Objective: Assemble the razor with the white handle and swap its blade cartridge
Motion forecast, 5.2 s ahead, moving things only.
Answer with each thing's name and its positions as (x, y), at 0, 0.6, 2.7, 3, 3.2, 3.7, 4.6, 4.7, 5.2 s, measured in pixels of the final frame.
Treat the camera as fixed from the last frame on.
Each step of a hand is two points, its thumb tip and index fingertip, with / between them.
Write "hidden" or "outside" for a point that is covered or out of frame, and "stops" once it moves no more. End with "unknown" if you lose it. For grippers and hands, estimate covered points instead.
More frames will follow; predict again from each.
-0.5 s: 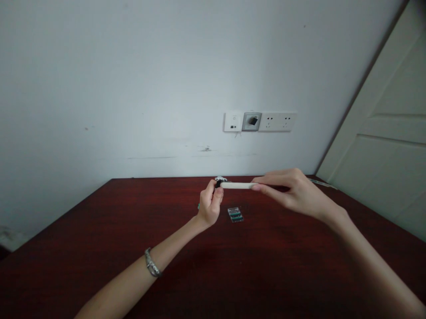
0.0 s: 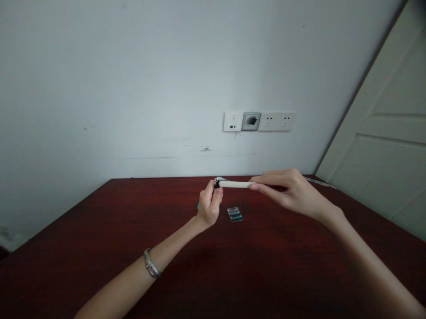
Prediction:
white toothbrush: (252, 185) (250, 188) (261, 183) (257, 181) (259, 183) (255, 183) (251, 184) (250, 183) (244, 185)
right hand: (255, 189)/(248, 189) (252, 192)/(245, 192) (262, 184)/(260, 192) (260, 183)/(258, 192) (260, 185)/(255, 190) (257, 187)/(250, 189) (253, 187)/(247, 185) (253, 186)/(247, 185) (247, 187)/(241, 186)

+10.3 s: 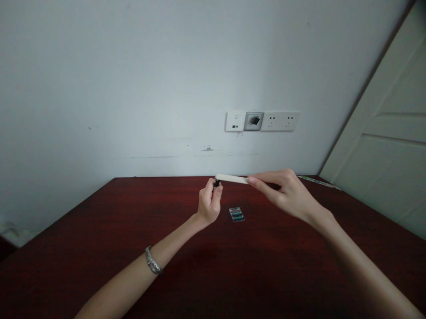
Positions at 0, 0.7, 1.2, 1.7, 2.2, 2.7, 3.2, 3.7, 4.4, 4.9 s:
white toothbrush: (250, 181) (258, 178) (256, 178) (250, 182) (252, 183) (247, 183) (247, 184) (259, 175) (246, 180) (245, 178)
left hand: (220, 188)/(220, 191) (217, 186)/(219, 188) (216, 185)/(218, 188) (220, 188)/(221, 190) (217, 187)/(218, 189) (218, 186)/(219, 188) (219, 187)/(220, 189) (216, 186)/(217, 189) (220, 183)/(218, 188) (225, 179)/(221, 187)
right hand: (251, 181)/(257, 194) (261, 180)/(260, 185) (257, 182)/(252, 182) (254, 184)/(249, 185) (254, 185)/(250, 188) (251, 186)/(244, 185) (250, 186)/(244, 188) (259, 176)/(260, 188) (248, 185)/(243, 182) (247, 179)/(245, 180)

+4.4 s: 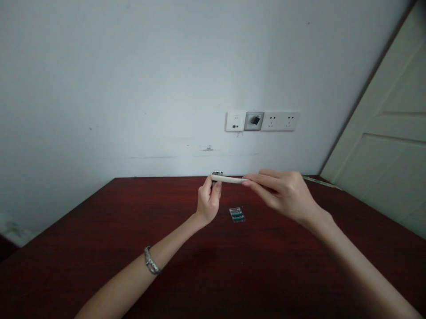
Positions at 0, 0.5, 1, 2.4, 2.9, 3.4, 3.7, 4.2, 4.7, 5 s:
white toothbrush: (246, 181) (245, 178) (249, 178) (254, 170) (241, 174) (242, 174) (244, 175) (256, 176) (254, 180) (254, 178)
right hand: (248, 185)/(243, 183) (247, 180)/(245, 180) (250, 179)/(248, 180) (255, 170)/(253, 181) (242, 175)/(239, 182) (242, 176)/(236, 181) (244, 176)/(237, 179) (258, 179)/(252, 179) stops

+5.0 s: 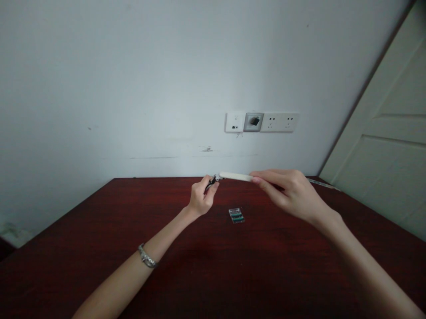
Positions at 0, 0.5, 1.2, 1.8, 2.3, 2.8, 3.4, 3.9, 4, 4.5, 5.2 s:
white toothbrush: (254, 179) (251, 182) (255, 175) (259, 174) (255, 181) (269, 167) (255, 183) (252, 183) (252, 185) (255, 185) (256, 179)
left hand: (218, 184)/(211, 192) (219, 185)/(214, 192) (224, 181)/(220, 189) (221, 184)/(218, 192) (220, 185)/(218, 192) (217, 184)/(214, 191) (221, 186)/(217, 193) (223, 187)/(221, 193) (224, 187)/(220, 193) (224, 188)/(220, 195) (214, 178)/(211, 186)
right hand: (257, 181)/(249, 181) (253, 184)/(247, 185) (256, 180)/(249, 178) (260, 178)/(253, 179) (257, 184)/(250, 184) (267, 176)/(256, 163) (257, 188)/(238, 177) (254, 188)/(237, 176) (253, 189)/(235, 178) (257, 189)/(239, 178) (256, 183)/(241, 171)

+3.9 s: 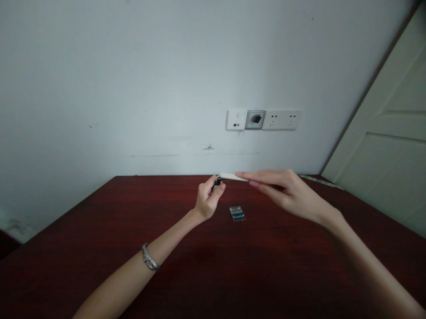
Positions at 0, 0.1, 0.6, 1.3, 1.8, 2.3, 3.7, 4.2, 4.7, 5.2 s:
black and green razor handle: (212, 190) (212, 189) (213, 190) (206, 182) (196, 181) (194, 180) (195, 182) (201, 185) (205, 187) (205, 187)
white toothbrush: (252, 182) (252, 183) (255, 184) (256, 177) (240, 179) (229, 214) (217, 233) stops
left hand: (223, 185)/(221, 191) (224, 185)/(220, 192) (224, 186)/(220, 193) (214, 176)/(211, 184) (201, 165)/(198, 175) (199, 163)/(196, 173) (203, 166)/(198, 175) (213, 174)/(206, 181) (215, 178)/(208, 185) (215, 178)/(208, 185)
right hand: (255, 186)/(237, 174) (254, 188)/(235, 176) (258, 187)/(239, 177) (257, 181)/(242, 170) (238, 180)/(237, 185) (220, 204)/(223, 206) (213, 222)/(213, 218) (241, 201)/(238, 202) (238, 210)/(237, 212) (237, 213)/(235, 214)

